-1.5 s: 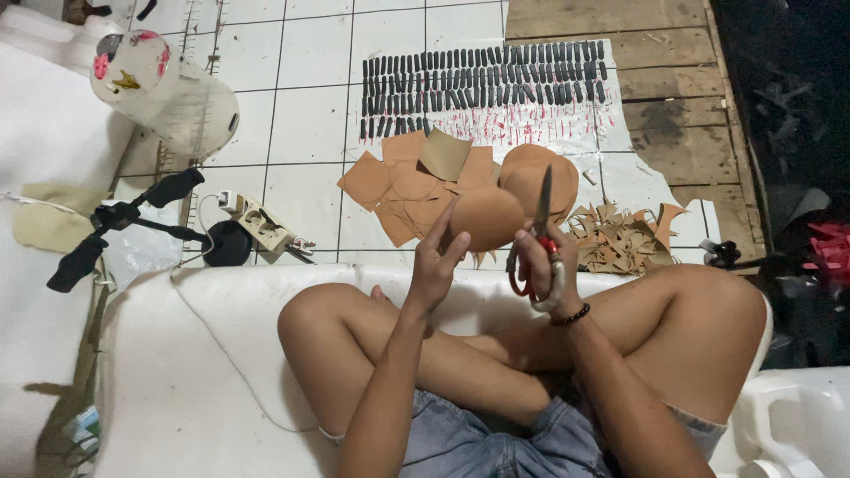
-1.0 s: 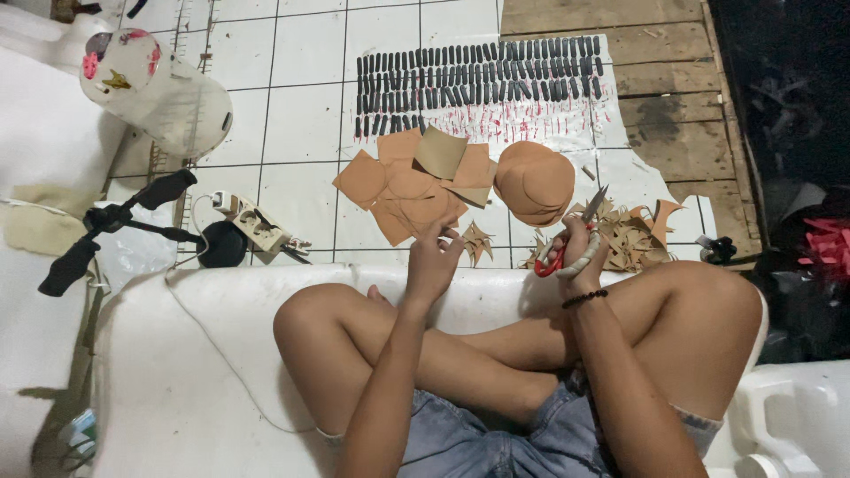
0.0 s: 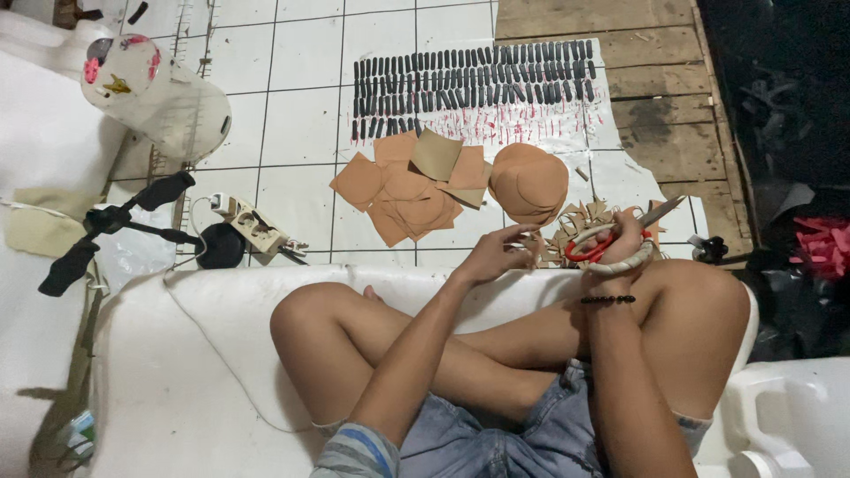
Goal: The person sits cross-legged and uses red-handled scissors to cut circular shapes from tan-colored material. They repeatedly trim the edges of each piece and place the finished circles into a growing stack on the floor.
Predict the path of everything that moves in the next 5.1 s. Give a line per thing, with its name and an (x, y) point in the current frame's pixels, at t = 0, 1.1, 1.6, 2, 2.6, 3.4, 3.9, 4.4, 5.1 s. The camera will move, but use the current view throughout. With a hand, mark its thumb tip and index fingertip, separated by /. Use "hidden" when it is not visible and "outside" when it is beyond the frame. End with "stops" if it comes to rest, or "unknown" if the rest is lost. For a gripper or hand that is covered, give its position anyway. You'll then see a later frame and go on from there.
red-handled scissors: (622, 235) (608, 233) (598, 233) (595, 231) (556, 231) (522, 245) (523, 244) (503, 259) (504, 262)
tan sheet with traced circle: (413, 202) (413, 202) (413, 202) (422, 197) (405, 200) (476, 249) (460, 228) (457, 228) (452, 229)
left hand: (535, 259)/(540, 230) (418, 223)/(400, 202) (417, 212)/(404, 192) (422, 200)/(412, 185) (425, 184)/(419, 182) (470, 235)/(461, 225) (448, 225)/(444, 221) (449, 223)/(443, 220) (438, 230)/(432, 226)
right hand: (621, 209)/(615, 227) (600, 212)/(600, 226) (590, 212)/(590, 229) (583, 213)/(583, 228) (540, 221)/(536, 227) (499, 253)/(499, 253) (505, 248)/(500, 237) (485, 262)/(491, 271) (487, 260)/(489, 266)

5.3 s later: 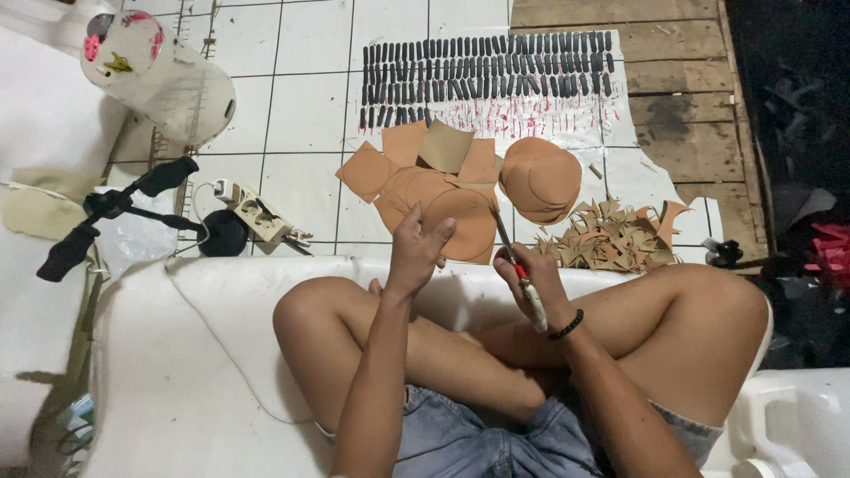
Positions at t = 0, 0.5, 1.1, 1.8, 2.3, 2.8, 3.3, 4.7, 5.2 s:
left hand: (447, 223)/(440, 217) (474, 229)/(470, 214) (471, 226)/(470, 220) (471, 229)/(474, 244) (467, 214)/(458, 256) (467, 230)/(449, 268) (452, 225)/(449, 217) (486, 228)/(488, 242) (482, 235)/(480, 245)

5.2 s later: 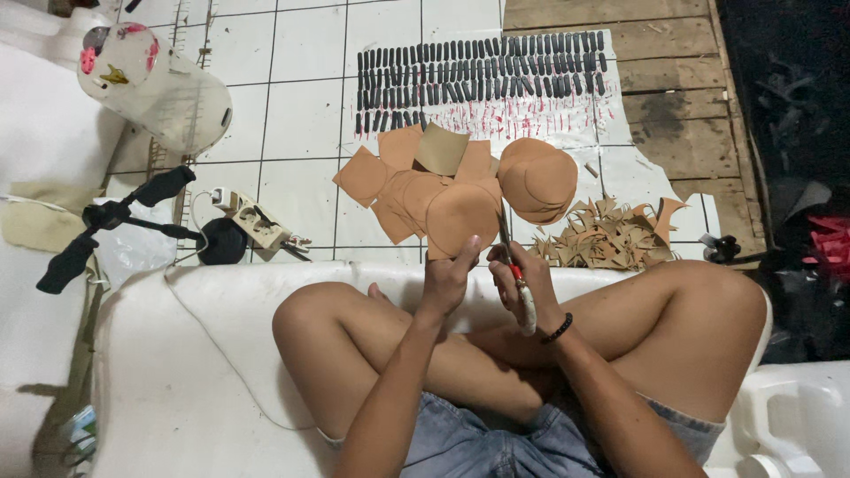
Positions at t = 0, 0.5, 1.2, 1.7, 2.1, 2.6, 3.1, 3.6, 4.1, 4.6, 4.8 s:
left hand: (478, 236)/(476, 247) (477, 231)/(477, 239) (480, 233)/(486, 249) (483, 234)/(487, 244) (484, 239)/(487, 252) (486, 236)/(488, 254) (479, 240)/(480, 249) (470, 235)/(468, 239) (468, 232)/(471, 233) (478, 235)/(472, 224) (473, 233)/(469, 223)

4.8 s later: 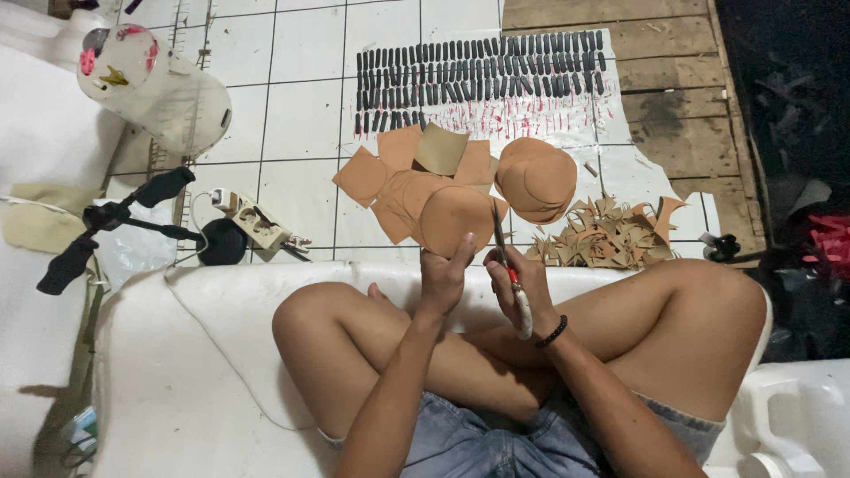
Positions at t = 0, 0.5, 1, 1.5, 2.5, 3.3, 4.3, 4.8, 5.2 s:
left hand: (472, 234)/(468, 223) (481, 238)/(478, 231) (473, 234)/(470, 242) (469, 231)/(464, 220) (464, 233)/(459, 228) (479, 238)/(476, 220) (474, 241)/(465, 230) (485, 241)/(474, 228) (485, 243)/(477, 229)

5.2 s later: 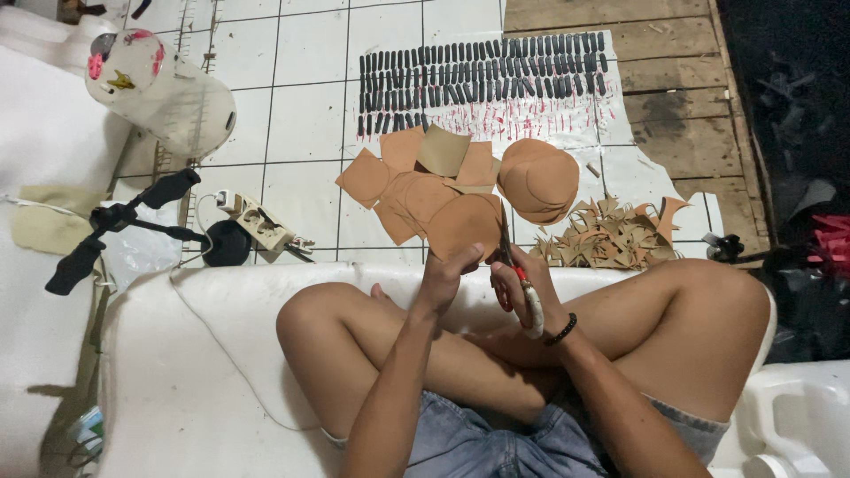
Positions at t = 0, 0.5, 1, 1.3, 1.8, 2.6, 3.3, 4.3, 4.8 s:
tan sheet with traced circle: (464, 230) (460, 226) (457, 219) (452, 221) (459, 225) (449, 216) (458, 225) stops
left hand: (487, 243)/(479, 229) (482, 237)/(471, 229) (467, 234)/(461, 223) (469, 230)/(468, 221) (478, 239)/(468, 213) (461, 230)/(456, 219) (476, 237)/(461, 211) stops

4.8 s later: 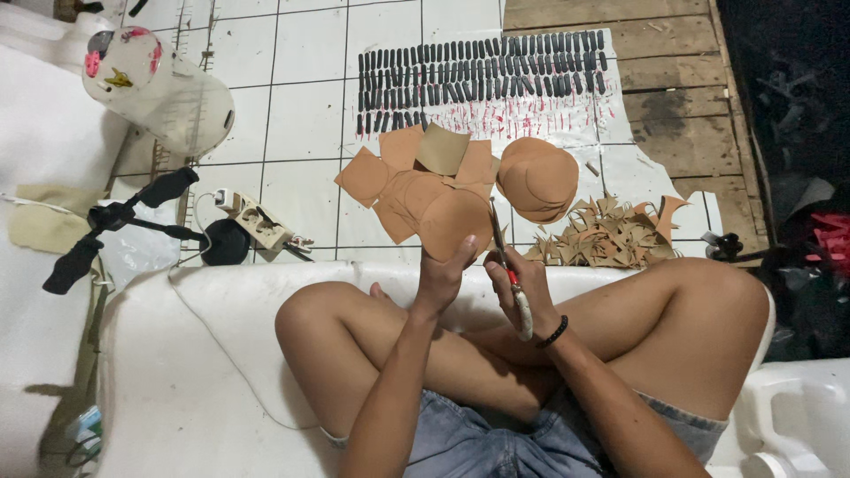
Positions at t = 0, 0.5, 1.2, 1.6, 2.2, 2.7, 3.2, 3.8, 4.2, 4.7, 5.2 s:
left hand: (475, 237)/(462, 216) (468, 237)/(460, 221) (466, 228)/(456, 214) (477, 239)/(468, 221) (473, 236)/(466, 231) (474, 233)/(466, 225) (474, 239)/(471, 234) (464, 239)/(459, 237) (459, 237)/(451, 240) (471, 232)/(467, 234) (480, 234)/(476, 230)

